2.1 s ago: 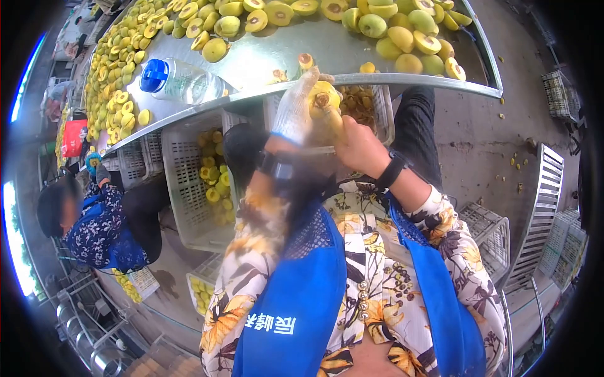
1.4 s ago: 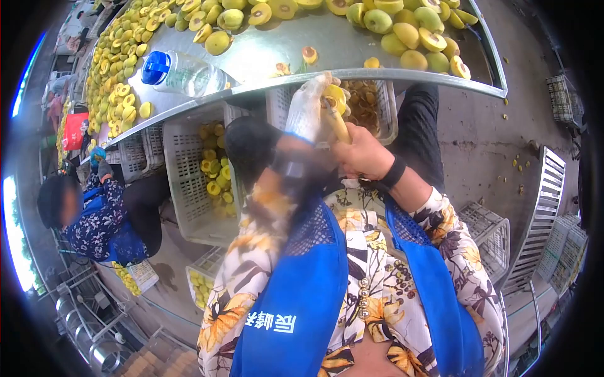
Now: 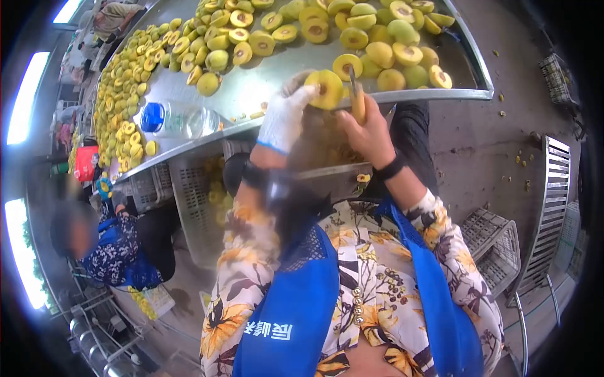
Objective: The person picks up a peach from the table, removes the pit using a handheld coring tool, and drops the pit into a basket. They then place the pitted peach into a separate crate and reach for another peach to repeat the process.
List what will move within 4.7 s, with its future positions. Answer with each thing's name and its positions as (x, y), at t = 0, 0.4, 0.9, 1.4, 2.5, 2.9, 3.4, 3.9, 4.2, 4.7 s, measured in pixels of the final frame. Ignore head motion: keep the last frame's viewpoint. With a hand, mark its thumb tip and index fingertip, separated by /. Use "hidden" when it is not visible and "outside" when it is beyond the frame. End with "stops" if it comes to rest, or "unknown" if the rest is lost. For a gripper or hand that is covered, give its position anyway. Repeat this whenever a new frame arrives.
wooden-handled coring tool: (358, 100) (336, 115) (330, 132) (320, 149) (334, 131) (314, 148) (320, 151) (318, 153) (313, 156) (315, 145)
peach half: (324, 90) (314, 128) (311, 138) (306, 133) (312, 136) (298, 135) (309, 138) (308, 140) (306, 136) (291, 134)
left hand: (313, 86)/(315, 75) (285, 116)/(307, 111) (285, 118)/(309, 119) (284, 120)/(302, 117) (280, 125)/(300, 115) (264, 127)/(291, 120) (298, 125)/(302, 118) (300, 124)/(305, 122) (291, 120)/(301, 121) (266, 120)/(286, 118)
right hand: (342, 115)/(351, 98) (324, 131)/(325, 123) (323, 150)/(333, 135) (326, 169)/(333, 161) (318, 138)/(318, 139) (315, 163)/(325, 156) (323, 169)/(330, 162) (321, 170)/(322, 160) (309, 176)/(312, 167) (314, 158)/(324, 152)

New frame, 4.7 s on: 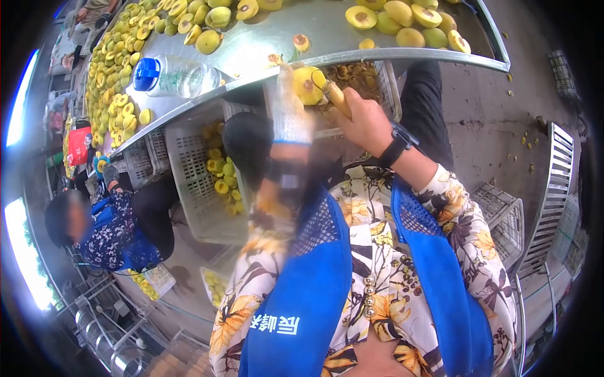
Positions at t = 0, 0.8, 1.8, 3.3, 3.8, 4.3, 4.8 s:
wooden-handled coring tool: (335, 96) (334, 99) (335, 120) (326, 127) (306, 131) (369, 86) (411, 81)
peach half: (308, 85) (318, 85) (331, 101) (323, 104) (298, 95) hidden hidden
left hand: (279, 68)/(301, 67) (293, 71)/(307, 66) (322, 74)/(332, 82) (307, 79)/(320, 83) (273, 78)/(286, 81) (273, 39)/(255, 27) (364, 21)/(351, 5)
right hand: (334, 111)/(345, 105) (338, 116)/(345, 109) (337, 137)/(341, 130) (323, 148)/(322, 143) (308, 153)/(305, 147) (363, 100)/(367, 94) (395, 91)/(399, 79)

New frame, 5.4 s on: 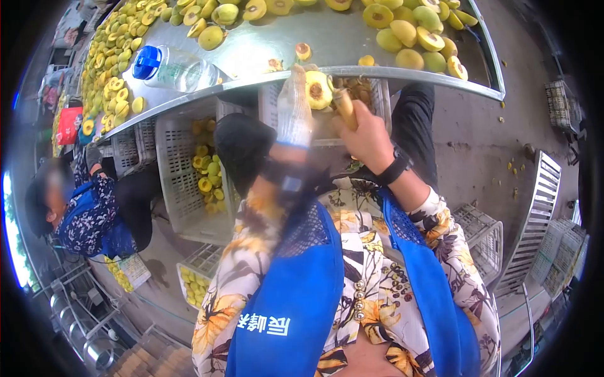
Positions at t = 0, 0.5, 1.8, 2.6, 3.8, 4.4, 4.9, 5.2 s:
wooden-handled coring tool: (344, 106) (331, 120) (319, 121) (360, 65) (325, 117) (326, 131) (319, 117) (333, 111)
peach half: hidden hidden hidden (328, 74) (315, 91) (323, 102) (316, 90) (275, 80)
left hand: (293, 68)/(314, 70) (302, 68)/(326, 80) (226, 42)/(214, 36) (327, 81)/(319, 44) (297, 70)/(315, 74) (311, 77)/(318, 83) (302, 68)/(307, 73) (247, 64)/(266, 63)
right hand: (334, 118)/(347, 108) (331, 135)/(340, 130) (322, 132)/(321, 121) (335, 70)/(331, 68) (327, 133)/(334, 126) (320, 152)/(320, 147) (321, 145)/(317, 137) (329, 136)/(322, 130)

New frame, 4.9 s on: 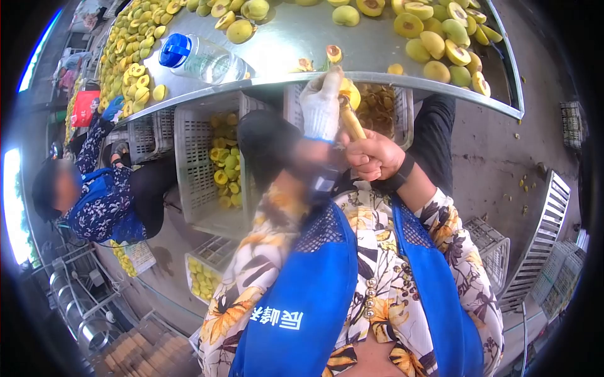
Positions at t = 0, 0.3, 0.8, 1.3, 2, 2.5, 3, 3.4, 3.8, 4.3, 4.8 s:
wooden-handled coring tool: (350, 122) (364, 117) (358, 126) (397, 117) (365, 101) (365, 98) (358, 112) (357, 117) (355, 123) (357, 132) (347, 129)
peach half: (348, 94) (307, 80) hidden hidden hidden hidden hidden hidden hidden hidden hidden
peach half: (345, 15) (345, 15) (345, 15) (355, 26) (359, 79) (356, 76) (358, 90) (352, 93) (353, 99) (360, 103) hidden
left hand: (336, 71)/(341, 76) (282, 61)/(300, 62) (279, 44)/(267, 35) (358, 17)/(355, 11) (341, 64)/(352, 63) (337, 66)/(348, 61) (348, 71)/(356, 72) (341, 65)/(354, 75) (347, 68)/(361, 84) (357, 77)/(367, 86) (235, 63)/(221, 62)
right hand: (351, 149)/(347, 141) (358, 141)/(352, 134) (357, 142)/(364, 134) (389, 131)/(398, 122) (368, 122)/(374, 118) (369, 120)/(375, 113) (364, 134)/(369, 128) (358, 135)/(361, 130) (352, 141)/(353, 142) (355, 159)/(350, 154) (353, 145)/(355, 142)

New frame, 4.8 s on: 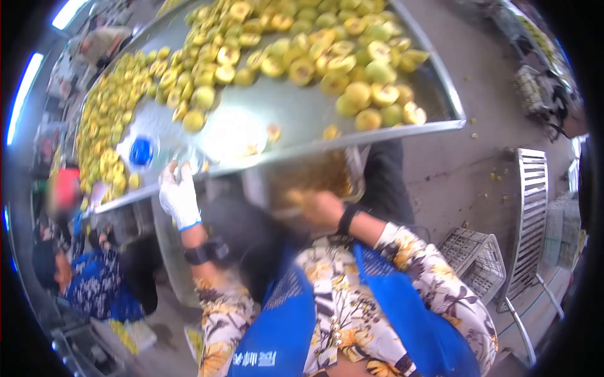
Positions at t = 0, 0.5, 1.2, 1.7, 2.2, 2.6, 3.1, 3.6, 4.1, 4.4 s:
wooden-handled coring tool: (297, 197) (352, 182) (331, 212) (339, 246) (321, 250) (303, 242) (311, 220) (309, 207) (304, 201) (304, 197)
peach half: (301, 72) (302, 112) (304, 189) (312, 209) (293, 194) (284, 194) (304, 184) (305, 175) (303, 168) (203, 206)
left hand: (190, 162)/(179, 161) (314, 82)/(313, 66) (297, 226)/(292, 201) (283, 235)/(316, 226) (268, 244)/(289, 222) (269, 245)/(279, 221) (289, 191)/(301, 192) (289, 166)/(299, 170) (279, 157)/(294, 160) (193, 192)/(191, 192)
right hand: (305, 210)/(307, 206) (348, 197)/(353, 190) (309, 225)/(312, 205) (317, 261)/(329, 235) (315, 271)/(326, 246) (310, 261)/(317, 248) (317, 239)/(322, 230) (309, 225)/(310, 213) (302, 223)/(297, 216) (308, 210)/(308, 203)

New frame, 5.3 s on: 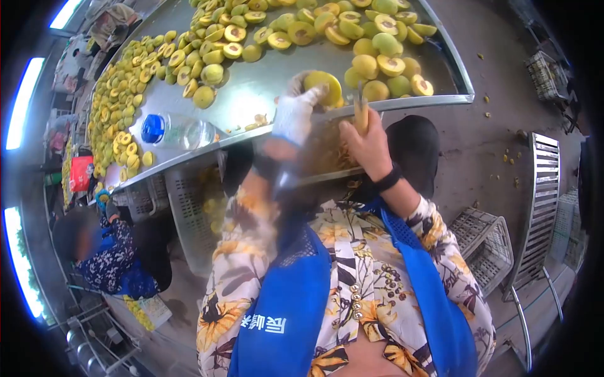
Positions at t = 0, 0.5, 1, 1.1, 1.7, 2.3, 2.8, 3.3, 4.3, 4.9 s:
wooden-handled coring tool: (361, 113) (313, 123) (298, 134) (296, 138) (304, 132) (297, 142) (300, 149) (290, 161) hidden hidden
peach half: (323, 88) (288, 121) (289, 117) (290, 121) (289, 112) (289, 122) (300, 130) (285, 134) hidden hidden
bunch of peach halves: (387, 76) (387, 76) (387, 76) (387, 76) (387, 76) (387, 76) (387, 76) (387, 76) (396, 68) (317, 85)
left hand: (322, 86)/(317, 78) (267, 109)/(288, 108) (268, 113)/(286, 112) (272, 113)/(287, 113) (270, 109)/(281, 101) (265, 104)/(281, 105) (286, 108)/(299, 114) (268, 119)/(280, 122) (431, 86)/(424, 68) (373, 66)/(365, 53)
right hand: (343, 124)/(355, 108) (306, 137)/(318, 124) (299, 153)/(309, 144) (301, 156)/(308, 146) (310, 154)/(315, 143) (301, 161)/(306, 149) (302, 174)/(298, 171) (289, 185)/(286, 180) (338, 178)/(337, 177) (332, 183)/(322, 178)

